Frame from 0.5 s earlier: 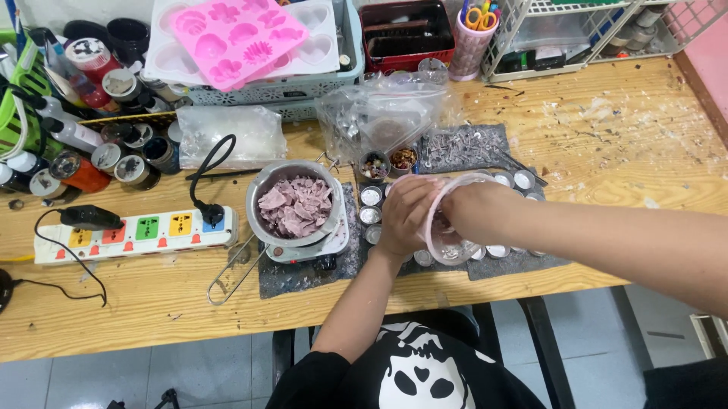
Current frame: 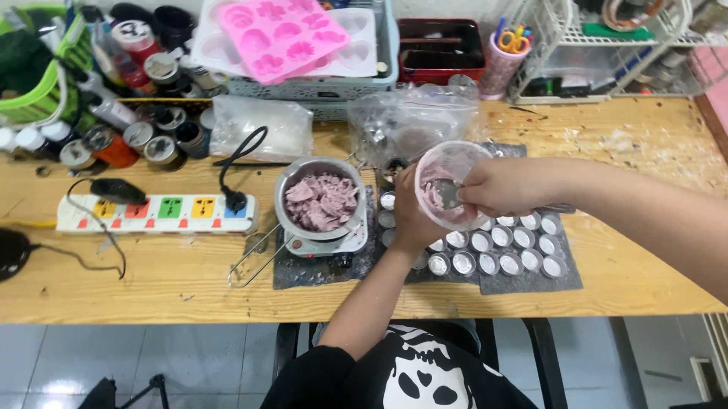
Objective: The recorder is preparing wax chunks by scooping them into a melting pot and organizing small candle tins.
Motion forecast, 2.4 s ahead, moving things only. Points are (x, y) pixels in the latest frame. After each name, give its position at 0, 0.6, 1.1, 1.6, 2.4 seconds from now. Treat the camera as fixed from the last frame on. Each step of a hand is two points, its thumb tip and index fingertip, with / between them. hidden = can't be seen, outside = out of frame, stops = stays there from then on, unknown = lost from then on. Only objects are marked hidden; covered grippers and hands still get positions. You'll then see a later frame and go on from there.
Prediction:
clear plastic cup of pink wax: (453, 187) (437, 176) (457, 169) (454, 204) (463, 229)
metal spoon: (450, 193) (471, 170) (326, 178) (345, 190) (357, 206)
left hand: (475, 214)/(433, 166) (467, 196)/(410, 158) (475, 210)/(450, 178) (463, 222)/(445, 179) (473, 239)/(478, 193)
right hand: (458, 202)/(477, 223) (437, 164)/(465, 188) (345, 169)/(339, 162) (359, 201)/(349, 183) (462, 202)/(438, 187)

